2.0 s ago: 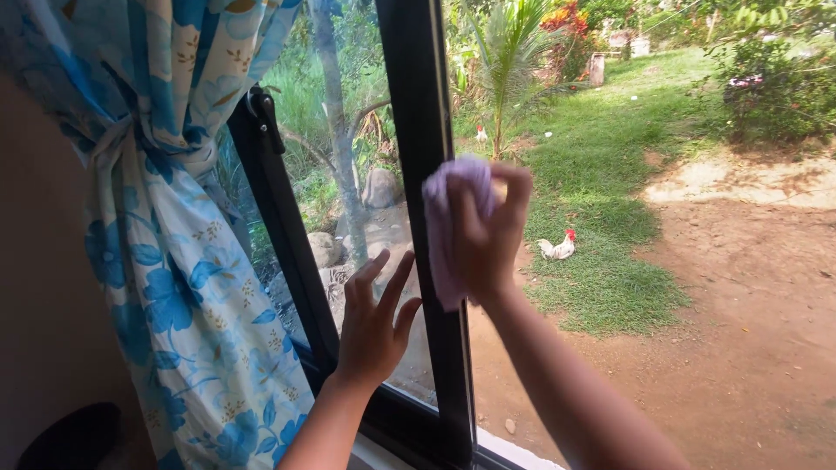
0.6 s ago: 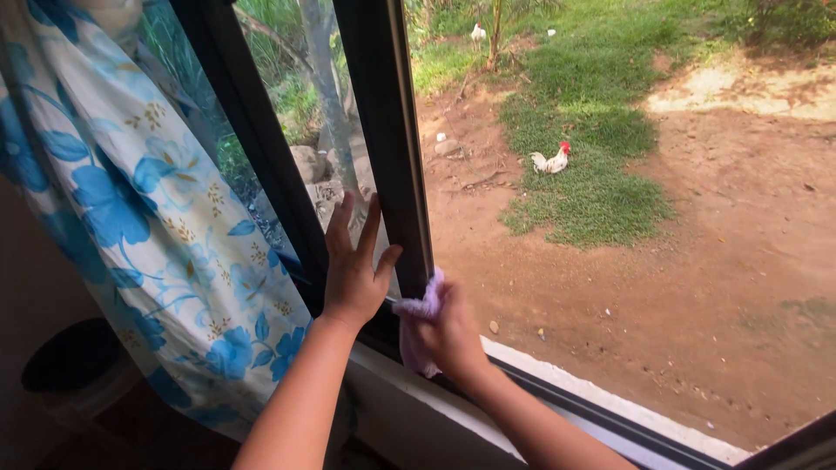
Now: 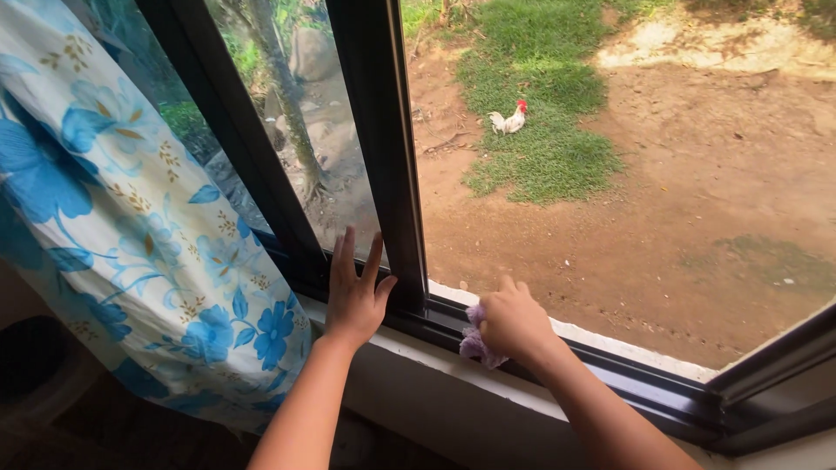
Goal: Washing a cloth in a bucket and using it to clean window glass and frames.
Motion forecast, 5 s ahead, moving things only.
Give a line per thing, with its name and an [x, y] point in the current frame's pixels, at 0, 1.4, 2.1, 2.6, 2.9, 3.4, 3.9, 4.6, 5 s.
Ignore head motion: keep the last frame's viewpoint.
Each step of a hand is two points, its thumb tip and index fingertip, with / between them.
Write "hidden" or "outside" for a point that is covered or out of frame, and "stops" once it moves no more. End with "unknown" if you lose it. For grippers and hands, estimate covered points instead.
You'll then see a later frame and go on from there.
purple cleaning cloth: [478, 339] [435, 310] [588, 375] [474, 320] [520, 349] [546, 361] [465, 324] [575, 357] [467, 308]
left hand: [393, 278]/[379, 235] [386, 300]/[389, 257] [388, 300]/[386, 262] [384, 299]/[386, 262] [380, 301]/[385, 262] [379, 302]/[388, 262] [393, 308]/[384, 278] [470, 320]/[483, 284] [462, 317]/[474, 287]
right hand: [488, 325]/[486, 319] [425, 327]/[439, 310] [586, 363]/[598, 353] [460, 354]/[458, 316] [524, 358]/[527, 340] [545, 352]/[551, 340] [455, 358]/[455, 324] [583, 359]/[584, 339] [470, 322]/[473, 304]

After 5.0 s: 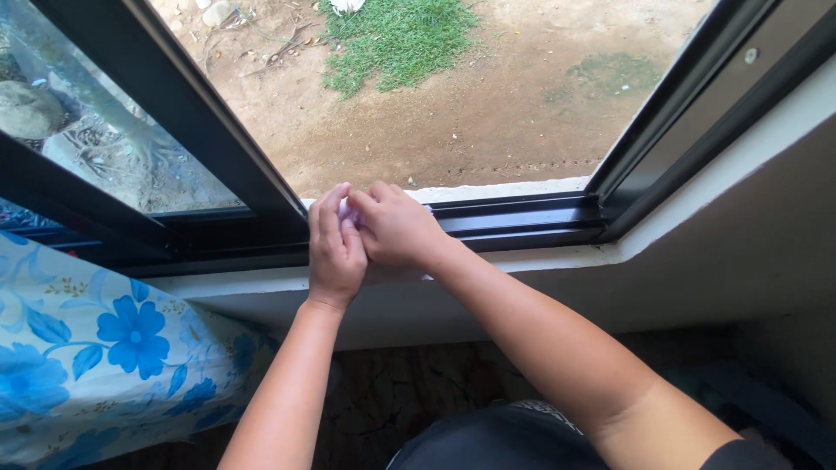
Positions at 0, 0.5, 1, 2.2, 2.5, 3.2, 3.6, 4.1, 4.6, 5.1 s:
purple cleaning cloth: [350, 213] [508, 209] [373, 214] [449, 221] [349, 213] [485, 229] [391, 238] [459, 229] [476, 230] [332, 219]
left hand: [348, 225]/[346, 187] [332, 228]/[332, 195] [315, 246]/[317, 217] [337, 224]/[347, 198] [337, 223]/[342, 195] [333, 227]/[327, 182] [336, 230]/[332, 184] [337, 228]/[332, 184] [335, 227]/[333, 184] [337, 226]/[329, 196]
right hand: [358, 227]/[355, 207] [506, 191]/[514, 170] [385, 226]/[383, 192] [433, 210]/[432, 196] [348, 232]/[348, 219] [461, 212]/[450, 203] [366, 209]/[362, 203] [438, 199]/[432, 198] [454, 197]/[451, 198] [328, 217]/[330, 208]

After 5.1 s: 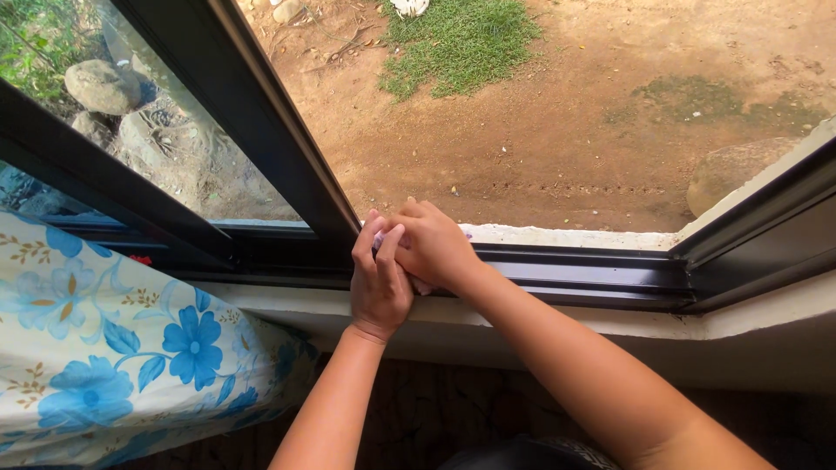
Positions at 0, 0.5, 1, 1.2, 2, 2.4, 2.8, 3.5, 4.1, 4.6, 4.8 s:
purple cleaning cloth: [392, 244] [600, 262] [423, 248] [441, 241] [490, 258] [456, 251] [573, 263] [382, 259] [524, 267] [583, 258] [486, 262]
left hand: [397, 254]/[395, 226] [375, 266]/[379, 243] [347, 278]/[326, 243] [345, 270]/[327, 245] [356, 279]/[345, 253] [334, 286]/[331, 261] [333, 285]/[338, 259] [285, 303]/[280, 273] [384, 275]/[404, 265] [418, 226]/[427, 203] [421, 230]/[429, 214]
right hand: [388, 242]/[391, 233] [587, 244]/[596, 237] [422, 270]/[408, 235] [389, 273]/[385, 275] [504, 277]/[487, 261] [409, 294]/[393, 282] [508, 282]/[499, 283] [316, 292]/[314, 271] [501, 283]/[486, 272] [584, 273]/[587, 237] [482, 292]/[458, 261]

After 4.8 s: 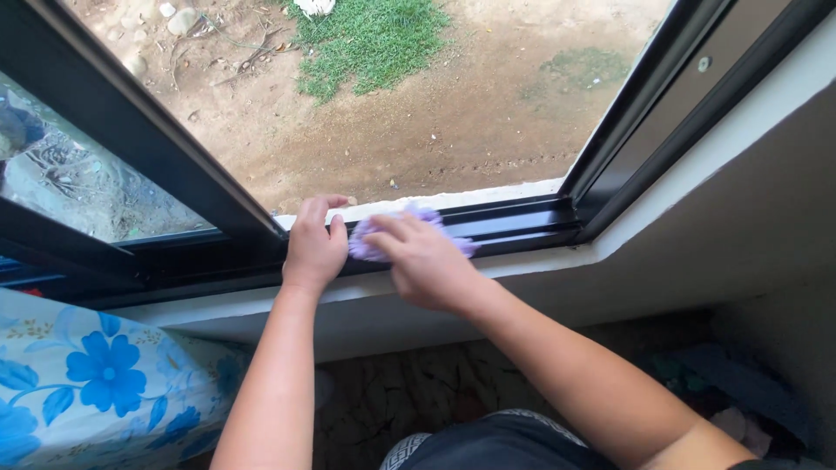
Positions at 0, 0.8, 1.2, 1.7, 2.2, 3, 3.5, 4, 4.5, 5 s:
purple cleaning cloth: [398, 235] [508, 219] [466, 217] [654, 95] [584, 158] [602, 130] [632, 78] [592, 154] outside [652, 51]
left hand: [336, 217]/[341, 200] [372, 220]/[381, 202] [425, 208]/[438, 185] [430, 219]/[443, 197] [472, 207]/[488, 183] [469, 205]/[480, 178] [468, 202]/[480, 174] [470, 204]/[480, 166] [520, 168]/[531, 113] [577, 71]/outside
right hand: [400, 264]/[371, 239] [480, 230]/[484, 218] [441, 233]/[445, 222] [579, 133]/[586, 128] [535, 196]/[555, 175] [552, 162]/[570, 144] [576, 133]/[586, 112] [545, 199]/[557, 188] [620, 39]/[633, 32] [577, 126]/[596, 88]

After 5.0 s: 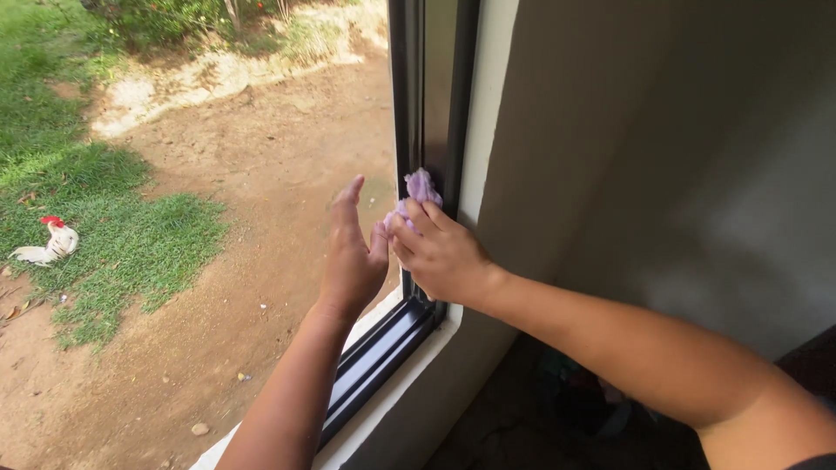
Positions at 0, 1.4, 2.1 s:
purple cleaning cloth: [414, 200] [408, 197] [406, 257]
left hand: [379, 224]/[358, 177] [371, 201]/[357, 161] [366, 221]/[363, 186]
right hand: [401, 255]/[398, 230] [398, 204]/[398, 167] [399, 263]/[392, 243]

